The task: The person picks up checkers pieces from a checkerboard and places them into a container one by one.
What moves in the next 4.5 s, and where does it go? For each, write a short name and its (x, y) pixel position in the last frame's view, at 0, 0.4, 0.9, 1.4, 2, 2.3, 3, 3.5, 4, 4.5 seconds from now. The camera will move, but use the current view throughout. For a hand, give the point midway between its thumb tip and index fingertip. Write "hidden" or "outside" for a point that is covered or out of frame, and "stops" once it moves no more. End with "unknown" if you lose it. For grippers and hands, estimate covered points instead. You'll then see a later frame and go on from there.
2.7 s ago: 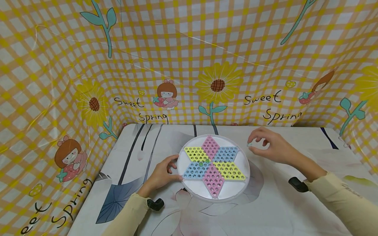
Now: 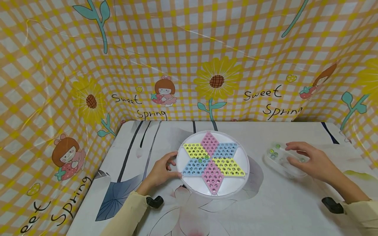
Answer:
right hand: (293, 154) (292, 149) (292, 146) (287, 136) (277, 134) (266, 133) (236, 132) (221, 142) (215, 154) (216, 157)

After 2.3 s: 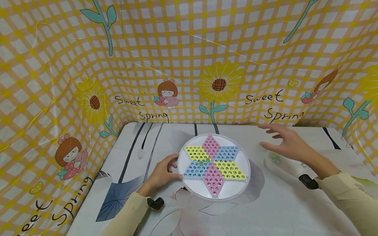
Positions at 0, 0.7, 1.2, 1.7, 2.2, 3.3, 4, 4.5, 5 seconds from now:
green glass marble: (207, 160) (207, 160) (207, 160) (207, 160) (207, 160) (207, 159) (206, 155) (207, 152) (216, 150)
right hand: (268, 136) (237, 135) (222, 145) (216, 156) (217, 160) (218, 160) (215, 155) (218, 153) (226, 151)

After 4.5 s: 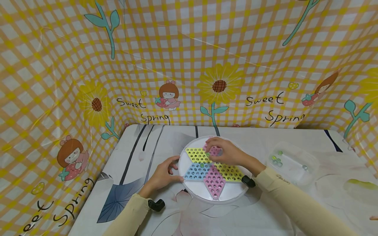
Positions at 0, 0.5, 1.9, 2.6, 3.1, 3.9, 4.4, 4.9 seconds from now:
green glass marble: (208, 154) (217, 152) (269, 148) (297, 159) (297, 162) (278, 171) stops
right hand: (218, 155) (227, 153) (280, 149) (308, 159) (308, 162) (304, 161) (305, 159) (305, 153)

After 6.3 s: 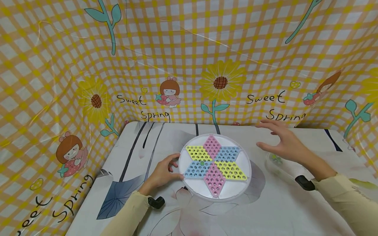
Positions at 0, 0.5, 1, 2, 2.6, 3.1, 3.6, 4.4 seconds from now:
right hand: (265, 137) (244, 139) (227, 144) (211, 155) (211, 161) (211, 162) stops

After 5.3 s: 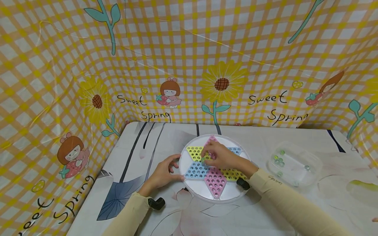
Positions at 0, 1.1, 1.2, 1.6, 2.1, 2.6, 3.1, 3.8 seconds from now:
green glass marble: (203, 159) (217, 148) (220, 146) (238, 144) (260, 146) (280, 149) (291, 152) hidden
right hand: (213, 160) (228, 149) (230, 148) (246, 146) (269, 147) (288, 150) (299, 153) unknown

